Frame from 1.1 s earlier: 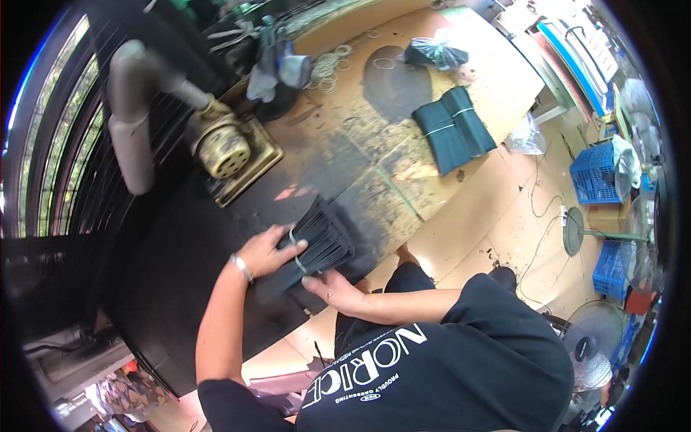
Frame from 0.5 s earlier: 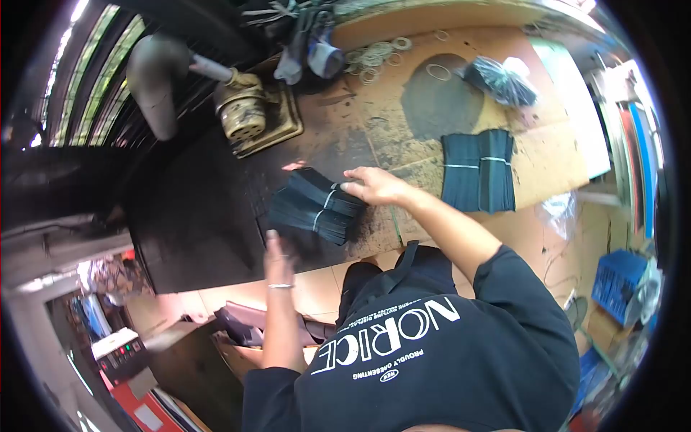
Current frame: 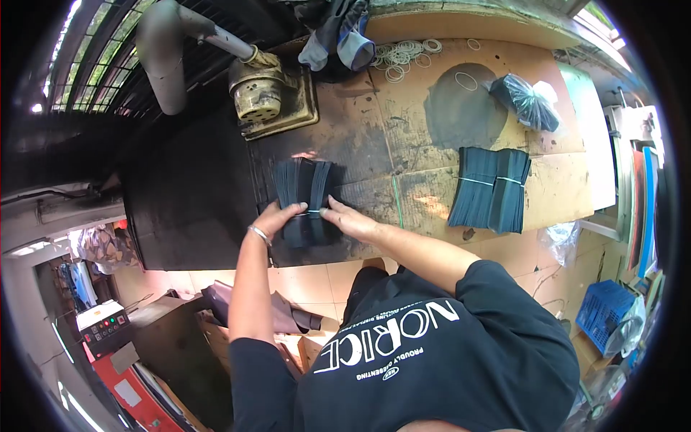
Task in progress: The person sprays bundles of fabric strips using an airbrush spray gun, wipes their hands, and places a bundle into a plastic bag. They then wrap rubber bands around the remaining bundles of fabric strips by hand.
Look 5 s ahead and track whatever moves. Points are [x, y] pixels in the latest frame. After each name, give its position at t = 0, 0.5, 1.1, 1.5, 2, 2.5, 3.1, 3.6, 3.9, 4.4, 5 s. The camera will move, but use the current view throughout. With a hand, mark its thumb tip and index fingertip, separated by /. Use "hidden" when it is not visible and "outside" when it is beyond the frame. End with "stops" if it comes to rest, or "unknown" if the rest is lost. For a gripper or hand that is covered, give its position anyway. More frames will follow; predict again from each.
thick banded bundle of dark fabric strips: [312, 207] [305, 204] [302, 202] [357, 184] [378, 185] [378, 184] [377, 184] [364, 177] [365, 178] [435, 166] [413, 173]
thin banded bundle of dark fabric strips: [289, 203] [263, 196] [277, 200] stops
left hand: [304, 204]/[301, 201] [272, 200]/[262, 197] [317, 222]/[276, 185] [370, 217]/[330, 172] [395, 212]/[350, 174] [397, 206]/[352, 174] [394, 205]/[349, 175] [371, 196]/[342, 173] [370, 197]/[342, 172] [387, 198]/[342, 161] [338, 220]/[293, 204]
right hand: [322, 212]/[332, 197] [342, 210]/[343, 203] [319, 215]/[331, 208] [374, 198]/[385, 195] [396, 203]/[402, 205] [400, 200]/[404, 196] [397, 192]/[400, 192] [381, 183]/[381, 184] [382, 189]/[396, 191] [439, 175]/[439, 168] [335, 214]/[341, 210]

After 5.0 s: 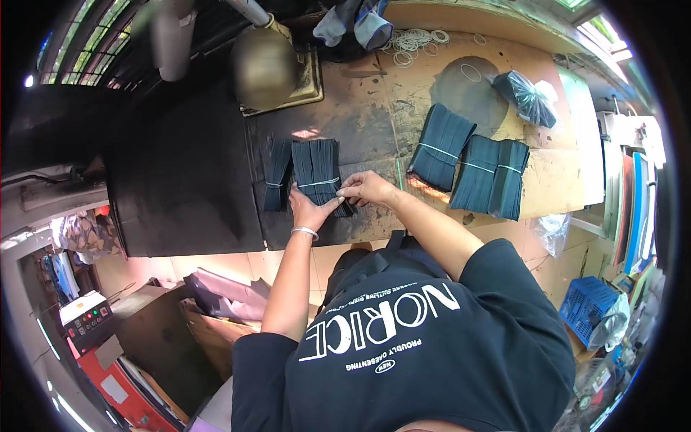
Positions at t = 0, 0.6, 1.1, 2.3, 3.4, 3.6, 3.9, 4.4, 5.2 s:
thick banded bundle of dark fabric strips: [318, 179] [321, 177] [310, 171] [448, 144] stops
thin banded bundle of dark fabric strips: [276, 180] [276, 180] [276, 180] [276, 180] [315, 183] [317, 184] [321, 183] [314, 184] [360, 164]
left hand: [341, 200]/[293, 182] [338, 195]/[296, 176] [320, 184]/[305, 172] [423, 173]/[409, 135] [326, 206]/[303, 185] [324, 205]/[304, 185] [326, 201]/[313, 186] [320, 199]/[319, 193] [367, 183]/[366, 169]
right hand: [339, 194]/[343, 190] [344, 182]/[346, 179] [326, 169]/[322, 165] [463, 160]/[474, 150] [320, 199]/[327, 194] [324, 198]/[328, 193] [330, 194]/[336, 191] [330, 186]/[326, 184] [379, 180]/[386, 168]

